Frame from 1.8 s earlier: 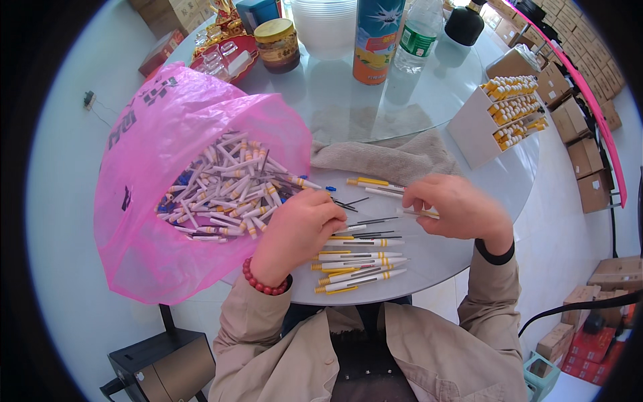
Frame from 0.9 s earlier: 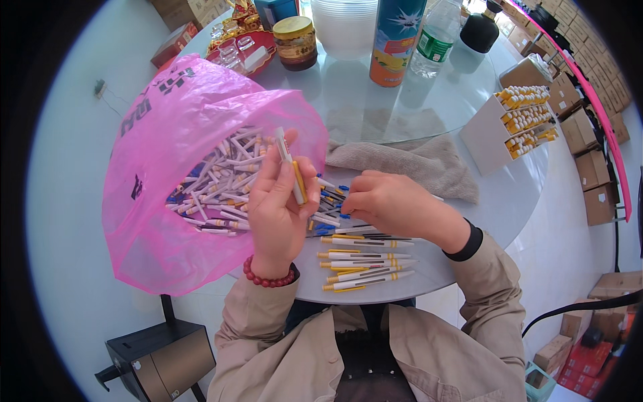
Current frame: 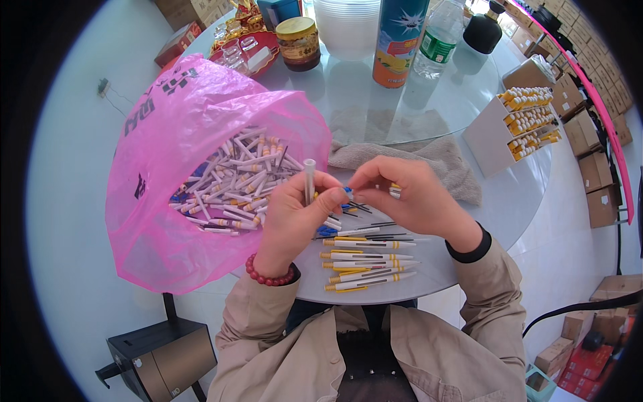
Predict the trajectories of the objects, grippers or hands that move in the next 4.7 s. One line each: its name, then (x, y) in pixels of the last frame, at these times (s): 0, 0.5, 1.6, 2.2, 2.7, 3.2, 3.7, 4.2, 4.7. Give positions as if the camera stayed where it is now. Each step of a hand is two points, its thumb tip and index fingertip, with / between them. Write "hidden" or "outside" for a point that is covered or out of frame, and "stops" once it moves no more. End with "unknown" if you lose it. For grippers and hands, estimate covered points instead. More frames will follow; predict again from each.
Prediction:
white pen barrel with yellow clip: (309, 186) (309, 189) (353, 206) (348, 208) (344, 206) (349, 217) (343, 199) (336, 181) (320, 169)
small blue pen plug: (348, 190) (335, 180) hidden hidden hidden (376, 226) (348, 188) (343, 185) (338, 181)
white inner pen tube: hidden hidden (374, 160) (361, 181) hidden hidden hidden (354, 179) (395, 145)
left hand: (338, 192)/(339, 188) (324, 176)/(329, 173) (374, 229)/(380, 210) (372, 228)/(378, 208) (371, 225)/(374, 202) (371, 231)/(377, 212) (333, 199)/(346, 175) (311, 185)/(328, 164) (330, 183)/(333, 173)
right hand: (364, 204)/(360, 194) (371, 229)/(370, 225) (378, 165)/(374, 134) (371, 182)/(359, 159) (377, 181)/(364, 172) (380, 191)/(369, 182) (359, 197)/(355, 186) (363, 168)/(353, 178) (411, 127)/(395, 134)

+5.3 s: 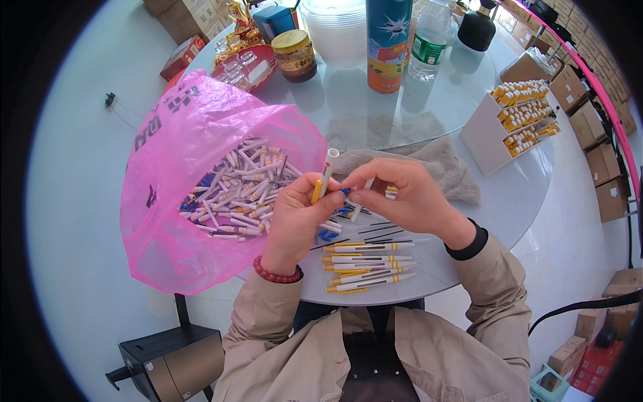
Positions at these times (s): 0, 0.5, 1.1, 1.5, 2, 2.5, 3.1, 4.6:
white pen barrel with yellow clip: (325, 178) (323, 179) (320, 176) (303, 173) (300, 174) (310, 175) (323, 183) (333, 187)
small blue pen plug: (346, 192) (353, 198) (345, 195) (334, 183) (329, 182) (338, 186) (355, 196) (366, 202)
white inner pen tube: (362, 200) (369, 206) (365, 192) (379, 190) hidden hidden (408, 161) (386, 185)
thin black pen refill: hidden hidden hidden hidden hidden (368, 173) (375, 139) (378, 159)
left hand: (337, 193)/(335, 186) (341, 193)/(341, 196) (335, 191)/(343, 182) (320, 180)/(326, 181) (318, 180)/(330, 171) (327, 185)/(338, 178) (346, 199)/(354, 188) (357, 200)/(367, 194)
right hand: (357, 197)/(352, 187) (361, 196)/(357, 195) (361, 180)/(357, 174) (374, 202)/(370, 197) (376, 203)/(375, 197) (401, 170)/(404, 164) (381, 162)/(383, 154) (375, 168)/(382, 158)

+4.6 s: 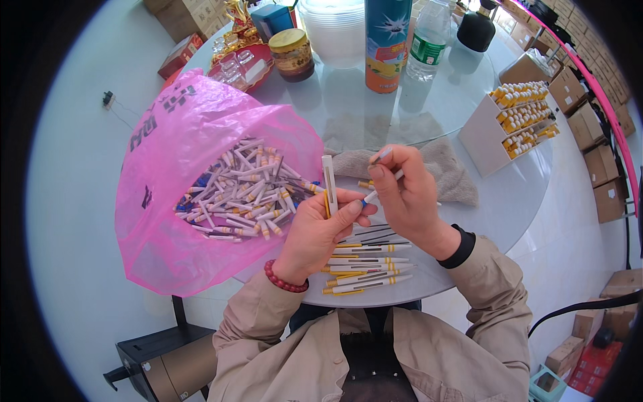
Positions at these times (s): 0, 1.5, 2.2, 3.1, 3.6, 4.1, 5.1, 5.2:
white pen barrel with yellow clip: (330, 188) (317, 186) (311, 186) (310, 186) (317, 184) (339, 203) (346, 215) (346, 216)
small blue pen plug: (363, 203) hidden hidden hidden (342, 198) (366, 159) hidden hidden
white inner pen tube: (383, 187) (363, 178) (366, 173) (363, 171) (360, 178) (387, 143) (367, 185) (366, 186)
thin black pen refill: (375, 161) (409, 137) (408, 137) (393, 141) (381, 150) (381, 155) (381, 166) (380, 168)
left hand: (353, 202)/(363, 196) (343, 196)/(348, 187) (340, 194)/(345, 184) (337, 192)/(344, 185) (329, 191)/(345, 185) (328, 187)/(359, 200) (344, 198)/(365, 216) (344, 198)/(366, 216)
right hand: (372, 170)/(379, 160) (431, 138)/(425, 126) (433, 136)/(427, 126) (403, 142)/(394, 136) (384, 149)/(375, 154) (412, 127)/(402, 130) (391, 158)/(386, 158) (385, 165)/(381, 165)

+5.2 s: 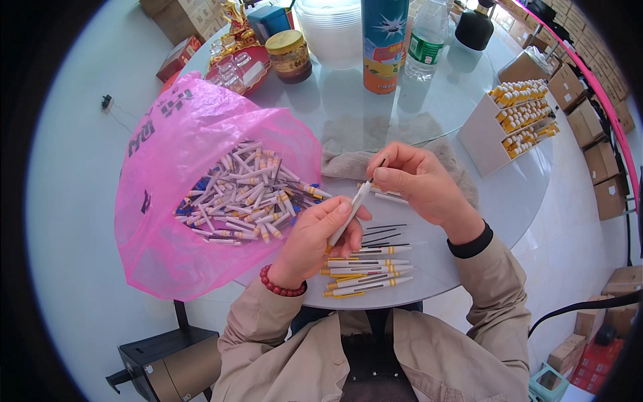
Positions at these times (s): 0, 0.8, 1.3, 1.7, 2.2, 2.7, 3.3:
white pen barrel with yellow clip: (346, 218) (346, 216) (343, 219) (339, 220) (332, 214) (310, 204) (316, 210)
white inner pen tube: (365, 188) (362, 185) (357, 188) (355, 189) (343, 180) (305, 171) (321, 179)
thin black pen refill: (379, 170) (371, 171) (366, 175) (362, 178) (348, 162) (304, 152) (322, 163)
left hand: (343, 200)/(365, 218) (343, 200)/(364, 216) (342, 201)/(359, 212) (343, 201)/(357, 207) (329, 191)/(349, 184) (297, 184)/(317, 171) (305, 178)/(329, 168)
right hand: (384, 167)/(380, 167) (381, 159)/(373, 161) (376, 163)/(368, 165) (373, 163)/(364, 167) (385, 157)/(378, 157) (365, 196)/(360, 190) (356, 213)/(353, 208)

